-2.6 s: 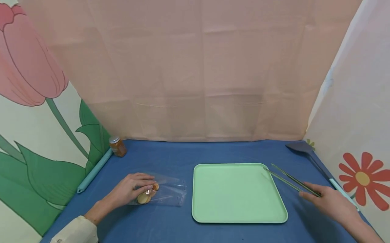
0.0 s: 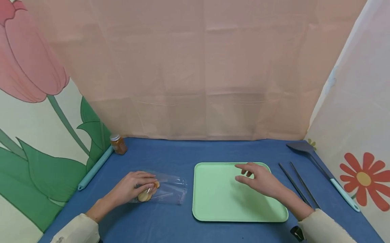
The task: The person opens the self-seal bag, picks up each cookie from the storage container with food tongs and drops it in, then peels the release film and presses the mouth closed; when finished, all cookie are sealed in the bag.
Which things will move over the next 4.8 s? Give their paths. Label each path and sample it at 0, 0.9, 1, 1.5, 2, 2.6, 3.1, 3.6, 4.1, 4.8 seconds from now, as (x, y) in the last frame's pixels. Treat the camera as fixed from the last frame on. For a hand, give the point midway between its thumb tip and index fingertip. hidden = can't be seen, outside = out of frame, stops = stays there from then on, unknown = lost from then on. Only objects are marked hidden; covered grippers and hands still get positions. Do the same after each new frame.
left hand: (152, 184) (152, 184) (152, 184) (152, 184) (156, 173) (174, 170) stops
right hand: (232, 172) (182, 181) (181, 181) (180, 182) (180, 173) (178, 171) stops

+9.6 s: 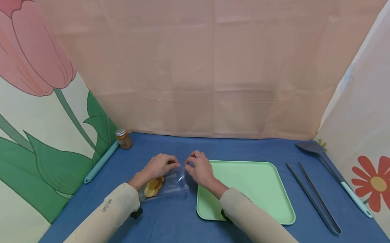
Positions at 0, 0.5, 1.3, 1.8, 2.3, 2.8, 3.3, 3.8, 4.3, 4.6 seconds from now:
thin clear release film strip: hidden hidden (184, 183) (181, 188) (182, 190) (187, 198) (190, 206) (194, 211) (219, 204) (256, 194)
right hand: (183, 165) (180, 167) (180, 175) (180, 185) (183, 195) (190, 207) (196, 218) (199, 220) (233, 192) (271, 178)

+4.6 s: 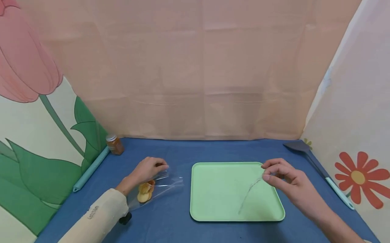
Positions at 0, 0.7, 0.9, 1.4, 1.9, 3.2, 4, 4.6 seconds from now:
thin clear release film strip: (247, 192) (291, 184) (297, 189) (282, 187) (281, 186) (286, 193) stops
right hand: (261, 177) (294, 172) (296, 174) (279, 173) (277, 169) (212, 175) (163, 187) (162, 180)

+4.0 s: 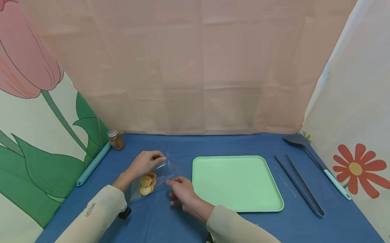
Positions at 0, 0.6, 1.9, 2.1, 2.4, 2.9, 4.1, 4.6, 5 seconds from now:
clear plastic bag of cookies: (154, 180) (155, 179) (166, 154) (172, 150) (191, 143) (198, 145) (230, 151) (232, 151) (224, 148)
left hand: (163, 160) (163, 160) (146, 137) (149, 131) (164, 127) (180, 124) (204, 140) (205, 137) (202, 130)
right hand: (165, 181) (164, 174) (173, 150) (187, 140) (206, 132) (219, 132) (247, 136) (251, 134) (246, 134)

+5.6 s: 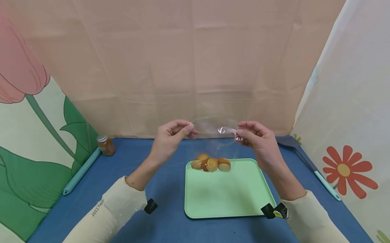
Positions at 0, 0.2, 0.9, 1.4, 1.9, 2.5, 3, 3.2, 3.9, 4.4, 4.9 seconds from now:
clear plastic bag of cookies: (214, 146) (214, 146) (216, 149) (216, 153) (218, 154) (220, 156) (218, 154) (217, 153) (208, 160) (207, 160) (203, 159)
left hand: (192, 129) (191, 129) (191, 131) (188, 134) (190, 136) (196, 134) (198, 138) (201, 136) (206, 143) (205, 144) (201, 140)
right hand: (235, 129) (234, 129) (235, 130) (241, 134) (241, 136) (240, 138) (243, 138) (246, 136) (209, 146) (208, 147) (214, 147)

